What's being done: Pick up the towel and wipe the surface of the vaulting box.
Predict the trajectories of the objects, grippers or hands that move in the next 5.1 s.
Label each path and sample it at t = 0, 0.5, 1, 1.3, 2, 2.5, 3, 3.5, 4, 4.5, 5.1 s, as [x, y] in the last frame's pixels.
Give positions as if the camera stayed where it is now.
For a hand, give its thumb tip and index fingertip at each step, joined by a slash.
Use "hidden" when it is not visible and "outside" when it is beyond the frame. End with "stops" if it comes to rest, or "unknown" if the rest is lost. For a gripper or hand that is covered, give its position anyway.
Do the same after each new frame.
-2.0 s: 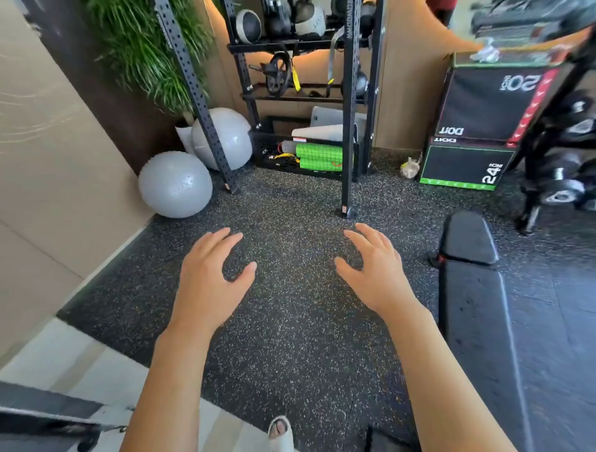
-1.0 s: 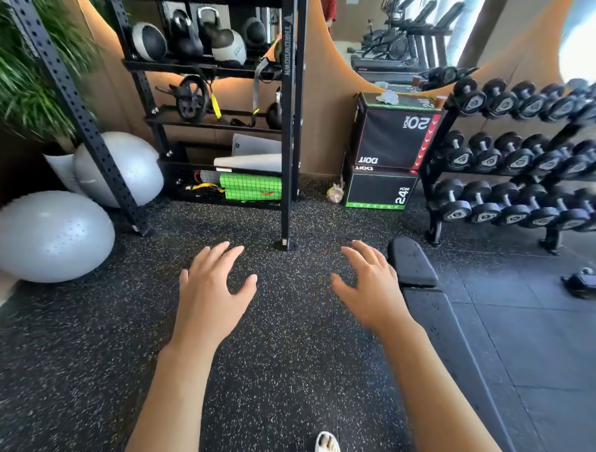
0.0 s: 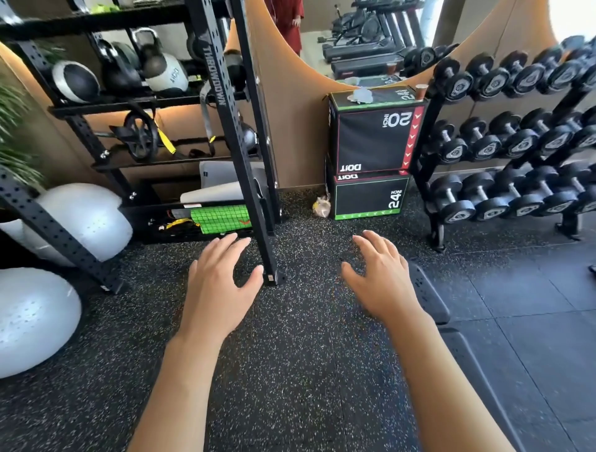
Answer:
left hand: [258, 265]/[246, 236] [275, 203]/[268, 182] [268, 159]/[265, 146] [281, 144]/[278, 132] [331, 115]/[326, 107] [332, 106]/[328, 97] [325, 93]/[323, 86] [339, 85]/[337, 79] [359, 76]/[356, 71] [353, 79]/[351, 75] [344, 84]/[344, 82]
right hand: [344, 261]/[356, 234] [336, 210]/[350, 191] [318, 173]/[334, 158] [328, 160]/[341, 148] [376, 127]/[385, 119] [367, 117]/[376, 109] [353, 103]/[361, 97] [364, 92]/[371, 87] [380, 82]/[385, 78] [371, 85]/[376, 82] [356, 86]/[361, 83]

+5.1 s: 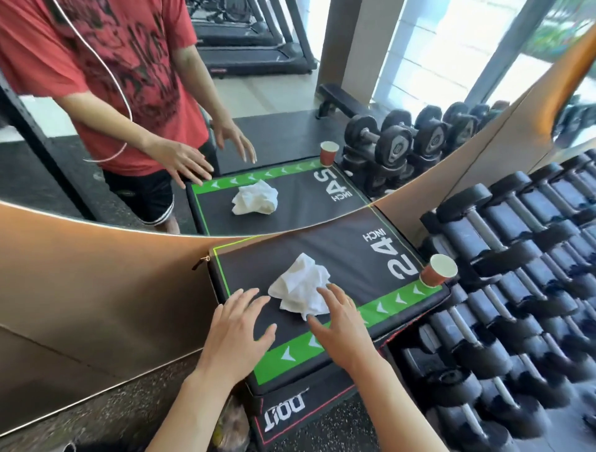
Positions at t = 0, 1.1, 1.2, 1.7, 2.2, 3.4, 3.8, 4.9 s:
white towel: [300, 285] [306, 286] [311, 291] [328, 314] [321, 317] [338, 305] [362, 299] outside
left hand: [272, 323]/[266, 294] [267, 326]/[259, 304] [277, 324]/[270, 303] [301, 324]/[294, 302] [300, 331]/[292, 309] [316, 313]/[308, 292] [338, 304]/[334, 282] outside
right hand: [309, 316]/[318, 289] [290, 294]/[294, 274] [294, 303]/[294, 283] [312, 325]/[315, 292] [308, 329]/[311, 309] [328, 307]/[328, 292] [353, 299]/[357, 282] outside

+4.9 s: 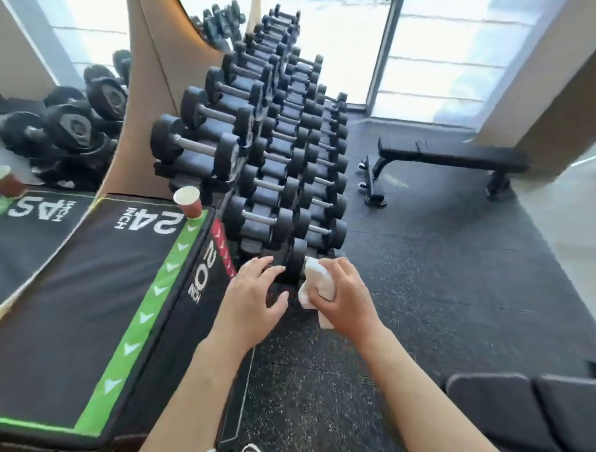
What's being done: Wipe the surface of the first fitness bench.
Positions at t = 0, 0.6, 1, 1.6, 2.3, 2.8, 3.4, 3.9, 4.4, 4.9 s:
white towel: [318, 287] [517, 347] outside outside outside outside outside outside outside [560, 435]
left hand: [285, 292]/[280, 265] [484, 341]/[475, 308] [563, 377]/[557, 341] outside outside outside outside outside outside [519, 429]/[510, 405]
right hand: [310, 287]/[316, 265] [506, 342]/[515, 320] [588, 382]/outside outside outside outside outside outside outside [555, 436]/[554, 416]

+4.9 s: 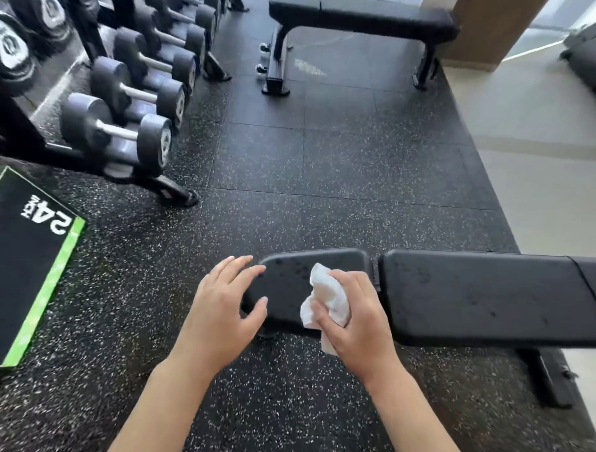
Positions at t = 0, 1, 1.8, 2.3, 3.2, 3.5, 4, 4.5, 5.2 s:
white towel: [325, 301] [262, 300] [248, 303] [261, 251] [260, 255] [249, 304] [242, 300] [240, 310] [242, 282]
left hand: [264, 299]/[262, 266] [247, 306]/[241, 283] [241, 305]/[242, 282] [244, 309]/[244, 280] [219, 298]/[224, 294] [215, 285]/[221, 282] [206, 289]/[213, 287] [211, 286]/[218, 285] [210, 289]/[217, 289]
right hand: [316, 303]/[325, 274] [256, 303]/[260, 281] [241, 310]/[244, 293] [252, 250]/[260, 242] [248, 260]/[254, 251] [236, 325]/[234, 315] [233, 318]/[234, 306] [230, 323]/[230, 313] [224, 290]/[230, 285]

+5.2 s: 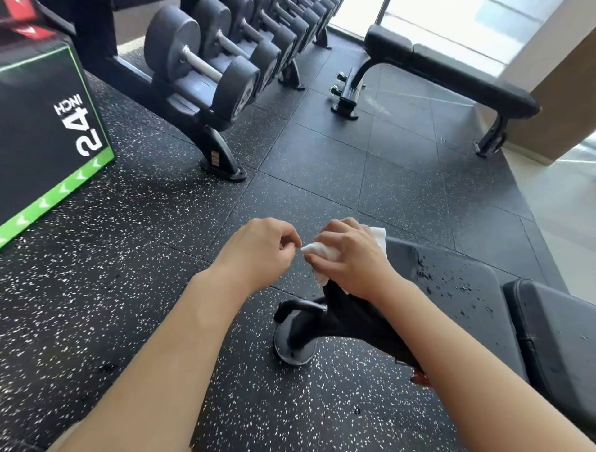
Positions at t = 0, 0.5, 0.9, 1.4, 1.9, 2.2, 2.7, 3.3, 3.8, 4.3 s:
white towel: [335, 252] [332, 265] [352, 237] [383, 306] [369, 289] [444, 272] [455, 270] [436, 271] [456, 255] [388, 239]
left hand: [292, 244]/[301, 247] [295, 241]/[304, 243] [305, 248]/[315, 250] [344, 271]/[354, 255] [351, 268]/[354, 251] [378, 286]/[377, 265] [369, 283]/[375, 264] [367, 283]/[373, 267] [370, 282]/[371, 265] [367, 284]/[375, 268]
right hand: [306, 254]/[312, 252] [301, 270]/[310, 268] [334, 229]/[338, 229] [376, 309]/[373, 289] [359, 290]/[358, 263] [442, 257]/[443, 244] [456, 258]/[457, 245] [429, 260]/[429, 245] [447, 238]/[450, 253] [374, 222]/[376, 229]

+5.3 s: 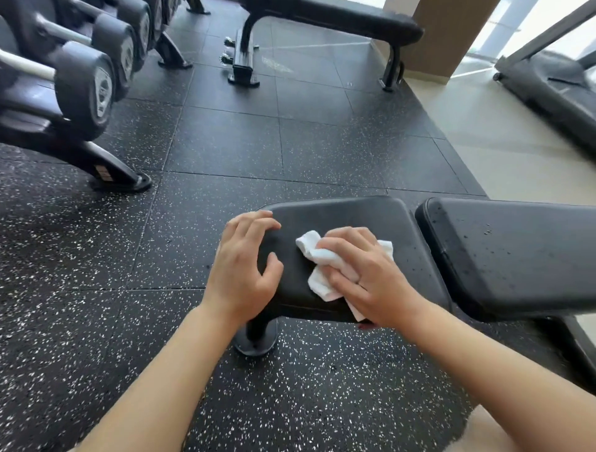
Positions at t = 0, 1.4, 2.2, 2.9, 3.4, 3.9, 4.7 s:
white towel: [333, 268] [336, 295] [372, 307] [378, 308] [360, 301] [402, 313] [392, 292]
left hand: [270, 256]/[277, 231] [266, 248]/[279, 233] [328, 274]/[341, 257] [312, 262]/[328, 256] [314, 262]/[327, 256] stops
right hand: [329, 267]/[318, 251] [317, 315]/[316, 268] [376, 322]/[358, 299] [387, 323]/[354, 318] [360, 327]/[323, 327] [407, 324]/[381, 299] [385, 291]/[374, 262]

